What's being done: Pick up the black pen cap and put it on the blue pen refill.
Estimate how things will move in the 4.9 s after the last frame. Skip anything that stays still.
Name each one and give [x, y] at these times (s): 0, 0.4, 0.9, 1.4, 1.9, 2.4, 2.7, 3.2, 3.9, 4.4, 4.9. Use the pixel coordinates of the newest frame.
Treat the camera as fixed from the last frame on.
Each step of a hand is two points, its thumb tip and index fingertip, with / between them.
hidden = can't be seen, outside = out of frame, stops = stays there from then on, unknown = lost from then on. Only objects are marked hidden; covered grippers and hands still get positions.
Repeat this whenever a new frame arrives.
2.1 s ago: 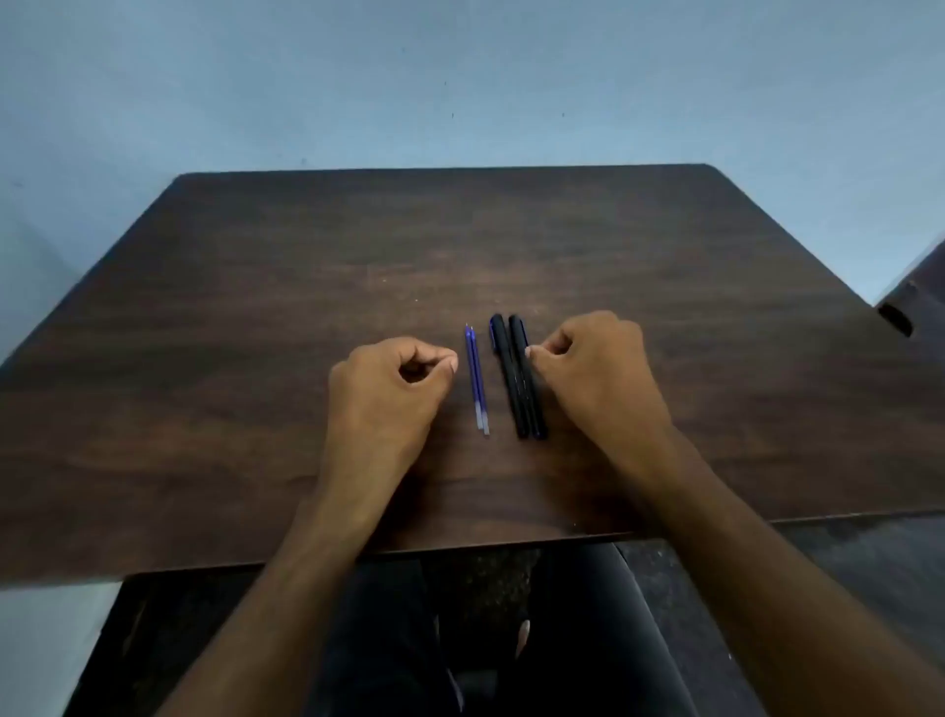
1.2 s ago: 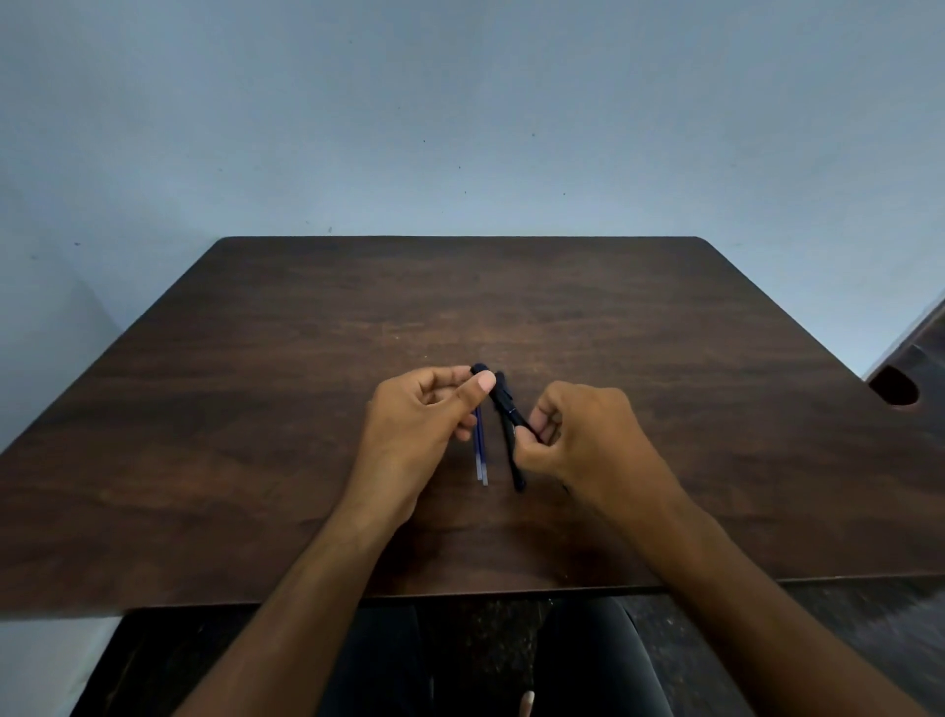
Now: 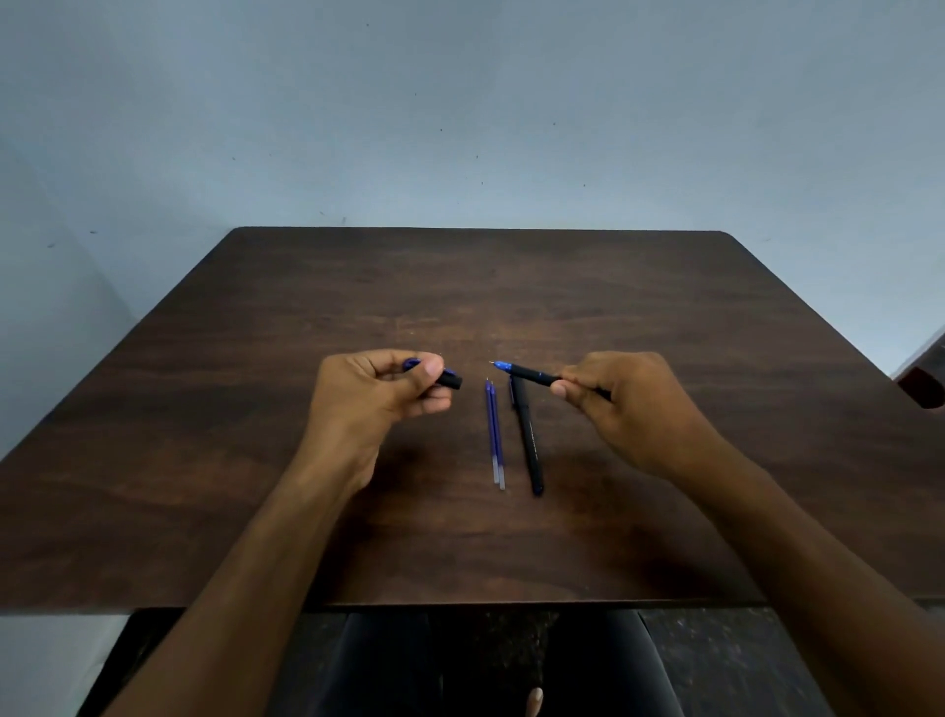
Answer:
black pen cap: [434, 374] [446, 396] [446, 388] [452, 400] hidden hidden hidden hidden hidden hidden hidden
black pen barrel: [586, 387] [573, 400] [568, 404] [560, 408] [532, 407] stops
black and blue pen tip section: [518, 371] [510, 379] [509, 376] [500, 383] [472, 377] [471, 368] [481, 367] [479, 369] [469, 370] stops
left hand: [439, 368]/[440, 360] [456, 382]/[434, 372] [464, 382]/[453, 361] [458, 383]/[445, 362] [480, 385]/[487, 368] [494, 359]/[474, 386] [472, 372]/[483, 344] [474, 373]/[482, 349] stops
right hand: [555, 380]/[562, 404] [547, 393]/[551, 419] [544, 395]/[547, 423] [532, 401]/[540, 435] [505, 398]/[515, 437] [507, 390]/[513, 426] [511, 392]/[516, 426] [506, 395]/[507, 422] [504, 398]/[501, 420] [506, 394]/[510, 421] [507, 397]/[500, 403]

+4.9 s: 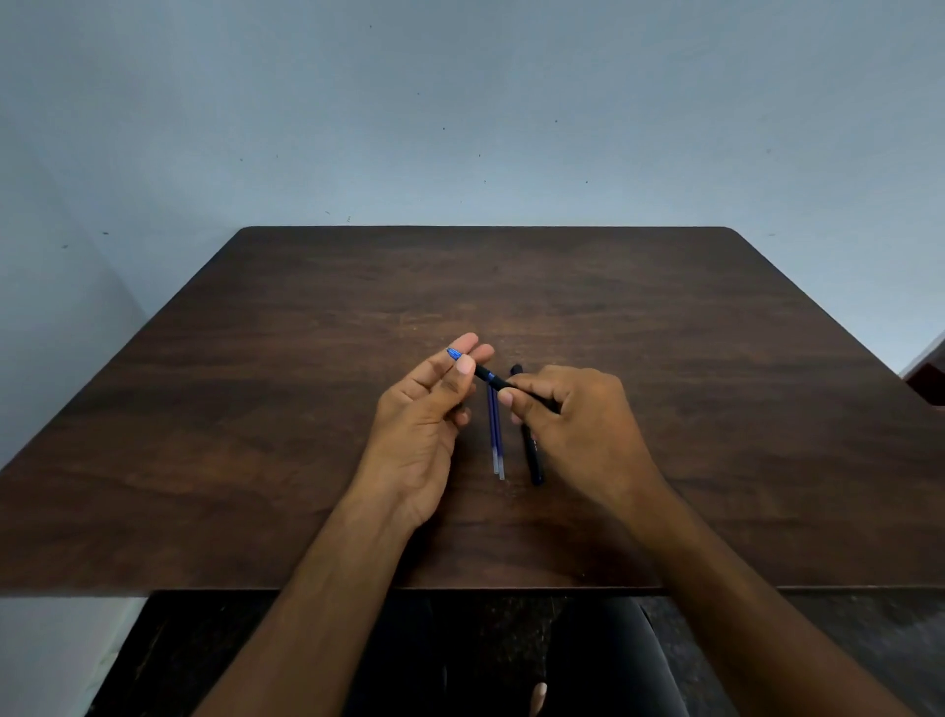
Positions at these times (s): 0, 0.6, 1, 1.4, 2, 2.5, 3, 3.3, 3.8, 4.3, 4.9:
black pen barrel: [534, 396] [541, 403] [556, 407] [549, 407] [567, 410] [574, 412] [570, 414] [564, 413] [559, 419] [551, 416] [550, 414]
black and blue pen tip section: [470, 364] [443, 359] [383, 332] [428, 348] [397, 333] [429, 424] [442, 434] [450, 441] stops
blue pen refill: hidden [480, 379] [437, 360] [475, 377] [496, 384] [504, 386] [501, 391] [493, 388] [476, 379] [453, 364] [383, 368]
left hand: [470, 364]/[476, 347] [452, 339]/[445, 363] [387, 310]/[384, 325] [434, 331]/[430, 344] [401, 311]/[400, 330] [459, 418]/[426, 430] [485, 424]/[433, 406] [484, 403]/[479, 387] [466, 368]/[460, 369] [442, 357]/[435, 348] [377, 340]/[376, 346]
right hand: [506, 390]/[499, 396] [509, 398]/[501, 383] [523, 404]/[513, 387] [505, 401]/[503, 373] [529, 394]/[522, 385] [537, 394]/[531, 382] [533, 398]/[526, 391] [526, 398]/[519, 387] [529, 416]/[517, 384] stops

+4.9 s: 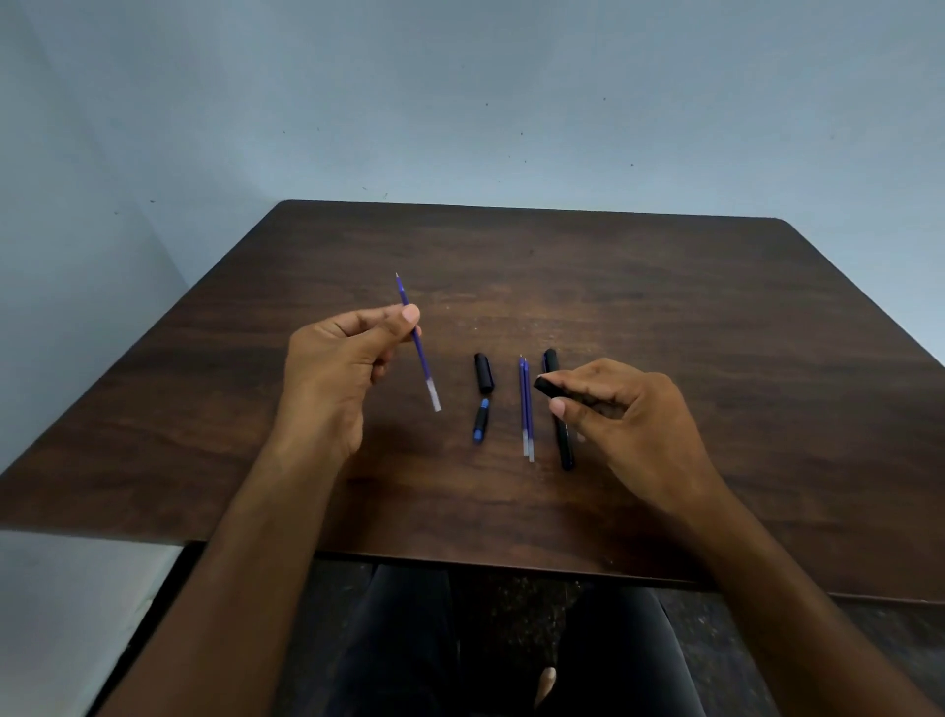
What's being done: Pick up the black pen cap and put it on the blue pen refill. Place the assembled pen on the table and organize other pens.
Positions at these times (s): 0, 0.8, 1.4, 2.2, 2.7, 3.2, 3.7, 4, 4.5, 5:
black pen barrel: [585, 399] [576, 400] [575, 398] [576, 398] [575, 397] [576, 398] [580, 397] [583, 397] [575, 399] [623, 405]
blue pen refill: [418, 343] [394, 403] [395, 401] [394, 402] [395, 401] [396, 401] [396, 399] [398, 398] [402, 394] [475, 367]
left hand: [414, 314]/[411, 321] [419, 374]/[401, 383] [417, 374]/[400, 383] [414, 374]/[399, 383] [416, 375]/[399, 384] [414, 375]/[399, 384] [411, 368]/[396, 380] [409, 368]/[398, 380] [411, 360]/[401, 377] [482, 330]/[476, 350]
right hand: [557, 401]/[546, 368] [543, 396]/[545, 369] [542, 396]/[543, 368] [543, 396]/[543, 369] [546, 395]/[546, 368] [546, 395]/[546, 368] [547, 393]/[550, 369] [550, 393]/[552, 370] [547, 391]/[552, 369] [606, 378]/[603, 360]

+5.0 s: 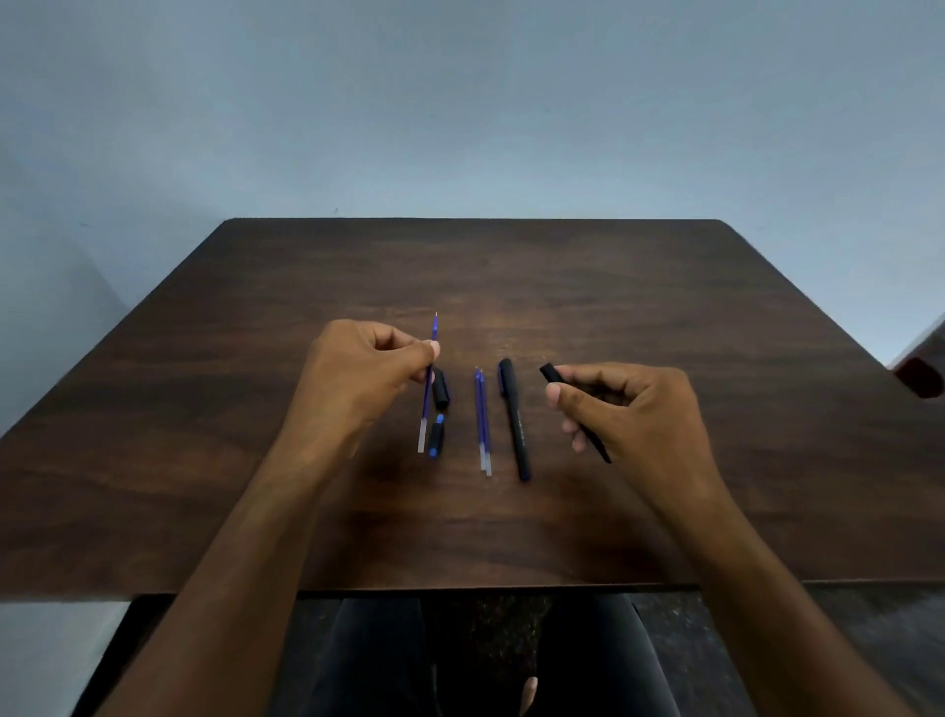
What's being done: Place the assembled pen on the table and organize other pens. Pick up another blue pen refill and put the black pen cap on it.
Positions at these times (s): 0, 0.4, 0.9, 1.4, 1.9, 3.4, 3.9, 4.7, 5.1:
black pen barrel: [577, 412] [679, 403] [710, 421] [689, 426] [611, 424] [421, 385] [420, 388] [421, 389] [412, 393]
blue pen refill: [428, 383] [573, 394] [609, 420] stops
blue pen refill: [486, 424] [486, 424] [486, 424] [486, 424] [486, 424] [486, 424] [486, 424] [492, 426] [494, 385]
left hand: [435, 344]/[430, 366] [585, 357]/[571, 379] [622, 388]/[593, 395] [622, 380]/[595, 395] [559, 375]/[542, 397] [431, 387]/[420, 359] [429, 390]/[419, 363] [428, 392]/[420, 368] [420, 391]/[420, 371]
right hand: [559, 387]/[556, 368] [660, 371]/[655, 360] [695, 392]/[687, 380] [671, 396]/[669, 383] [593, 396]/[588, 388] [488, 396]/[504, 406] [480, 398]/[501, 401] [483, 401]/[496, 396] [476, 365]/[502, 390]

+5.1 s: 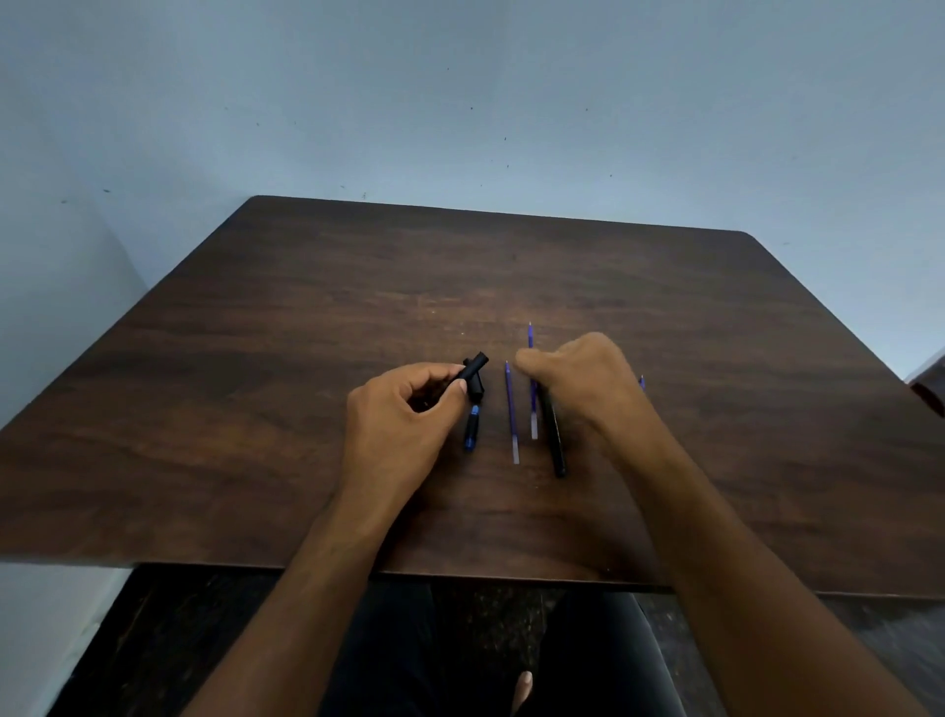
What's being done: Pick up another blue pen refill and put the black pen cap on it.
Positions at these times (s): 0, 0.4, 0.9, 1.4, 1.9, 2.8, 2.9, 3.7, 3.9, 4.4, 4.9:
black pen barrel: [450, 383] [447, 386] [442, 384] [442, 383] [441, 383] [428, 379] [420, 377] [415, 379] [418, 379] [427, 380] [426, 381]
black and blue pen tip section: [471, 427] [471, 427] [471, 427] [471, 427] [471, 427] [471, 427] [471, 427] [490, 398] [537, 381] [552, 352] [544, 359]
blue pen refill: [533, 380] [549, 341] [553, 325] [545, 332] [497, 356] [478, 359] [469, 356] [464, 359] [468, 360] [476, 368] [475, 370]
left hand: [459, 382]/[459, 361] [459, 382]/[465, 359] [457, 380]/[463, 361] [457, 379]/[462, 360] [455, 384]/[460, 362] [441, 380]/[444, 352] [431, 379]/[436, 351] [428, 381]/[433, 354] [432, 383]/[437, 356] [437, 390]/[443, 360] [439, 390]/[445, 358]
right hand: [515, 359]/[540, 386] [547, 335]/[554, 345] [554, 321]/[549, 330] [546, 329]/[540, 337] [492, 362]/[490, 370] [500, 346]/[502, 353] [497, 360]/[507, 363] [488, 410]/[505, 436] [523, 391]/[520, 398] [537, 358]/[523, 351] [530, 365]/[519, 358]

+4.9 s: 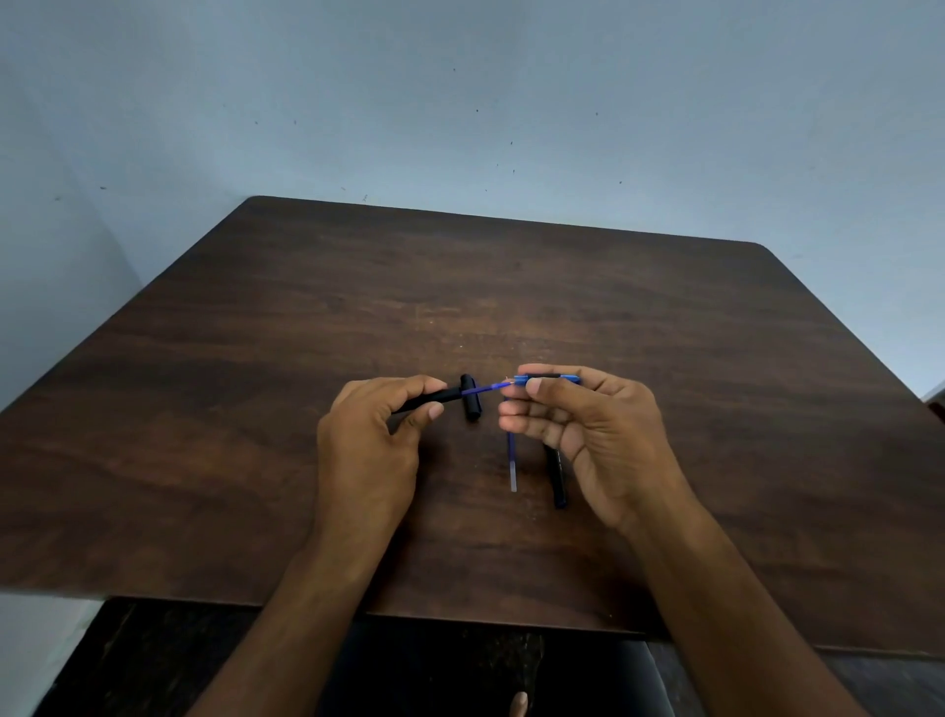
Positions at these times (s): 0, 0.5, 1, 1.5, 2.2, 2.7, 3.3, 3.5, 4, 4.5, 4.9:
black pen barrel: [419, 401] [426, 406] [431, 407] stops
black and blue pen tip section: [546, 380] [533, 387] [503, 397] stops
right hand: [532, 387]/[520, 378] [522, 399]/[512, 386] [489, 408]/[481, 396] [483, 393]/[482, 415] [512, 396]/[512, 406] [518, 408]/[518, 388] [518, 415]/[518, 387] [514, 401]/[515, 397] [515, 409]/[517, 388] [515, 415]/[517, 385] [514, 404]/[517, 379]

